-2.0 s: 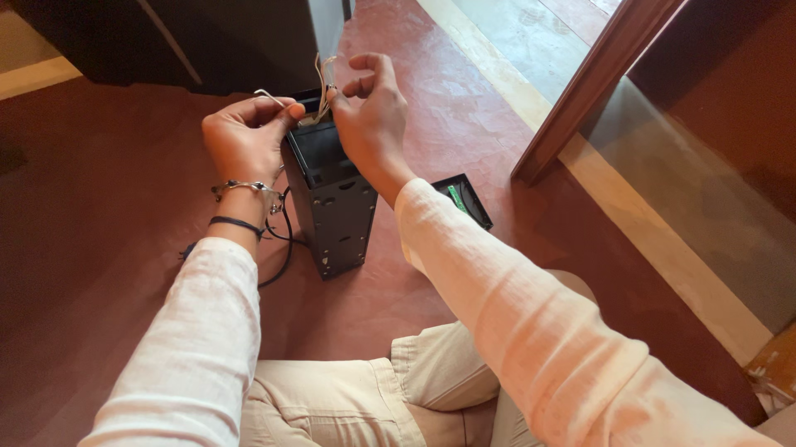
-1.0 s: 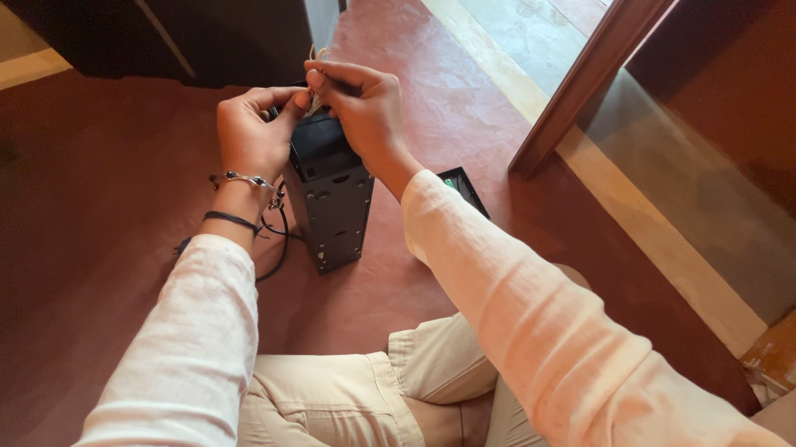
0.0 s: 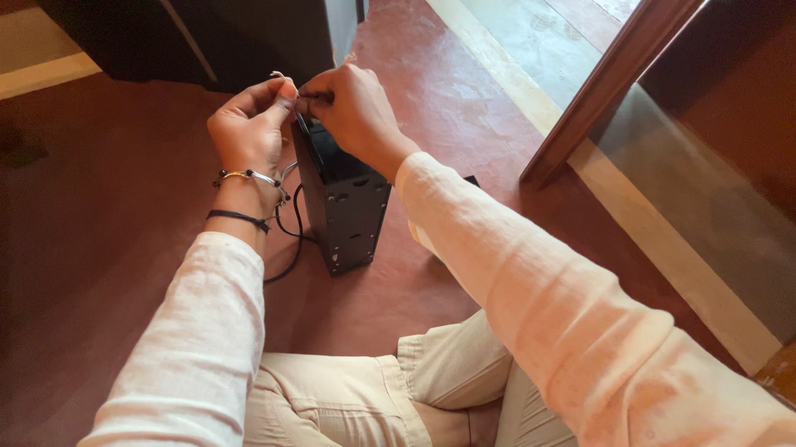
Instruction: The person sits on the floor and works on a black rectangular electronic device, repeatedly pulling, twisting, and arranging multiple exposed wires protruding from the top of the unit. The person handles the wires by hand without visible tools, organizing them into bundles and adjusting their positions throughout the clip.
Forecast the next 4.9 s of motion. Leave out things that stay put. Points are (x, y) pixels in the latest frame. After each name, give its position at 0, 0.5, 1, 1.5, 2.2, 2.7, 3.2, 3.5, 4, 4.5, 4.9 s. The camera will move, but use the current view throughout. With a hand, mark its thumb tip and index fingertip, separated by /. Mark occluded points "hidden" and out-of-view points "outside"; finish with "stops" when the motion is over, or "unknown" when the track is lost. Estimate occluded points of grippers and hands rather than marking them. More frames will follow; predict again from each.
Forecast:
bunch of thin pale wires: (302, 103) (305, 99) (313, 103) (310, 106) (305, 102) (307, 96) (307, 103) (306, 105) (324, 91) (328, 98) (326, 107)
left hand: (293, 89)/(287, 83) (300, 86)/(292, 78) (271, 80)/(266, 80) (277, 78)/(272, 71) (300, 81)/(293, 75) (301, 90)/(301, 83) (300, 91)/(298, 87) (291, 83)/(289, 82) (300, 103)/(295, 83) (323, 117)/(317, 102) (314, 113)/(306, 104)
right hand: (310, 106)/(308, 96) (308, 104)/(314, 96) (319, 91)/(322, 90) (316, 96)/(314, 87) (308, 107)/(308, 95) (309, 111)/(308, 103) (318, 108)/(308, 95) (329, 117)/(321, 111) (325, 103)/(324, 95) (327, 81)/(323, 72) (336, 61)/(328, 54)

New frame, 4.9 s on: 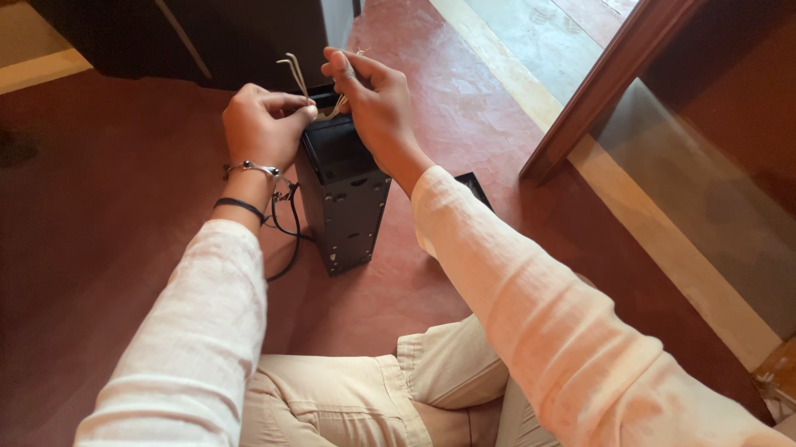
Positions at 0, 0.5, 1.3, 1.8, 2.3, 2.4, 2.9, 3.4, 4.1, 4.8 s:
bunch of thin pale wires: (323, 104) (320, 96) (317, 94) (322, 94) (327, 98) (319, 95) (318, 96) (325, 95) (316, 96) (339, 98)
left hand: (311, 110)/(303, 102) (309, 81)/(303, 69) (308, 78)/(303, 66) (313, 79)/(311, 69) (313, 89)/(323, 80) (313, 86)/(310, 53) (307, 70)/(308, 84) (315, 78)/(313, 80) (307, 74)/(302, 78) (322, 115)/(307, 74)
right hand: (333, 57)/(325, 50) (317, 101)/(308, 74) (307, 94)/(306, 84) (311, 97)/(306, 89) (314, 100)/(308, 90) (316, 99)/(310, 86) (313, 99)/(312, 89) (312, 96)/(311, 94) (310, 97)/(307, 86) (353, 84)/(356, 80)

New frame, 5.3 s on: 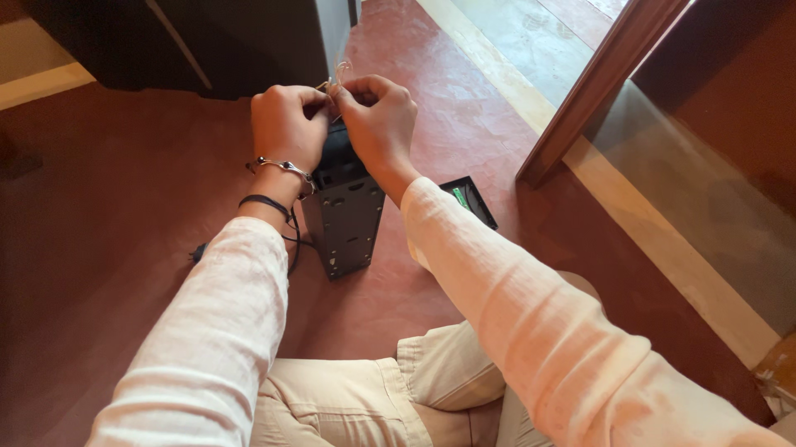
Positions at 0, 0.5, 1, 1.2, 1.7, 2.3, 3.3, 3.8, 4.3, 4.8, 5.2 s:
bunch of thin pale wires: (335, 97) (332, 96) (317, 91) (318, 92) (316, 102) (318, 109) (313, 102) stops
left hand: (331, 102)/(329, 93) (320, 100)/(313, 111) (317, 101)/(313, 94) (316, 99)/(317, 94) (312, 99)/(311, 97) (297, 87)/(294, 80) (283, 80)/(285, 82) (291, 87)/(288, 82) (312, 88)/(306, 82) (306, 89)/(306, 87) (302, 85)/(305, 84)
right hand: (338, 86)/(344, 89) (336, 84)/(339, 88) (325, 87)/(326, 74) (326, 93)/(362, 40) (328, 93)/(332, 86) (353, 84)/(358, 80) (339, 75)/(340, 76) (320, 95)/(323, 75) (319, 93)/(319, 80) (323, 94)/(342, 66) (316, 102)/(320, 92)

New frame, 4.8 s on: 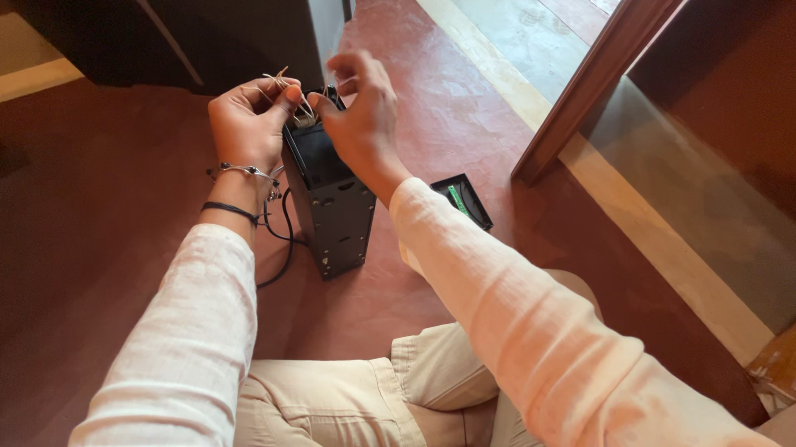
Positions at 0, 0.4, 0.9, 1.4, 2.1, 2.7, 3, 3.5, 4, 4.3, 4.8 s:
left hand: (298, 88)/(298, 86) (293, 84)/(297, 84) (271, 74)/(271, 74) (279, 60)/(280, 59) (277, 60)/(278, 61) (269, 66)/(271, 68) (263, 67)/(265, 69) (273, 68)/(276, 70) (262, 67)/(265, 70) (252, 70)/(255, 74) (253, 69)/(255, 73)
right hand: (315, 93)/(333, 65) (308, 102)/(312, 92) (352, 82)/(356, 74) (356, 84)/(364, 68) (300, 113)/(306, 88) (324, 83)/(324, 75) (342, 81)/(338, 75) (299, 122)/(302, 59) (325, 80)/(331, 71) (359, 76)/(355, 82) (348, 80)/(365, 47)

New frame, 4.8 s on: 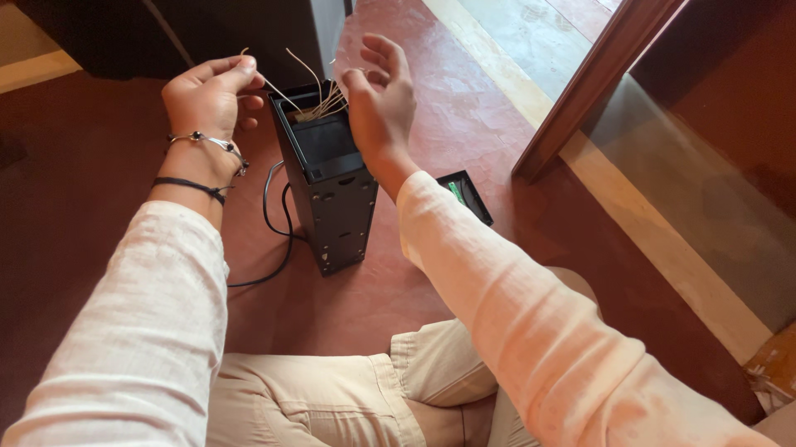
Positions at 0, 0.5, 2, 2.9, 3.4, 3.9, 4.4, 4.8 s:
bunch of thin pale wires: (316, 104) (316, 102) (311, 95) (298, 94) (310, 98) (318, 99) (308, 110) (310, 109)
left hand: (252, 60)/(254, 65) (244, 44)/(248, 41) (298, 103)/(296, 104) (278, 76)/(276, 66) (266, 72)/(232, 34) (313, 123)/(305, 92) (255, 86)/(257, 86) (224, 74)/(241, 82)
right hand: (348, 72)/(366, 39) (322, 84)/(327, 74) (338, 54)/(347, 50) (302, 119)/(320, 24) (315, 102)/(310, 70) (316, 98)/(317, 85) (329, 89)/(332, 80) (349, 75)/(345, 69)

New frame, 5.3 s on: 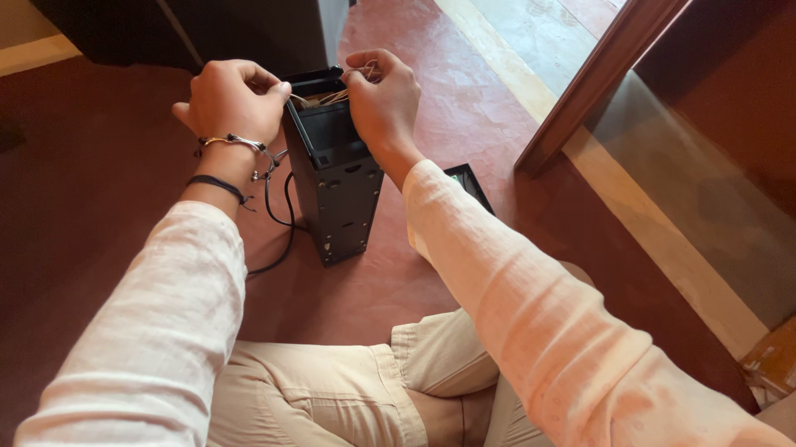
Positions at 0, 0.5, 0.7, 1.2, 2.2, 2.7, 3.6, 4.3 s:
bunch of thin pale wires: (321, 98) (331, 97) (332, 93) (332, 86) (312, 76) (311, 93) (309, 89) (304, 81)
left hand: (283, 90)/(274, 95) (283, 91)/(300, 82) (311, 92)/(326, 83) (319, 101)/(320, 89) (306, 70)/(302, 66) (278, 61)/(285, 64) (285, 64)/(280, 68) (304, 63)/(298, 65)
right hand: (352, 71)/(351, 63) (348, 72)/(351, 58) (347, 71)/(348, 56) (350, 36)/(340, 31) (309, 91)/(320, 38) (342, 70)/(346, 61) (324, 60)/(333, 54) (304, 85)/(309, 73)

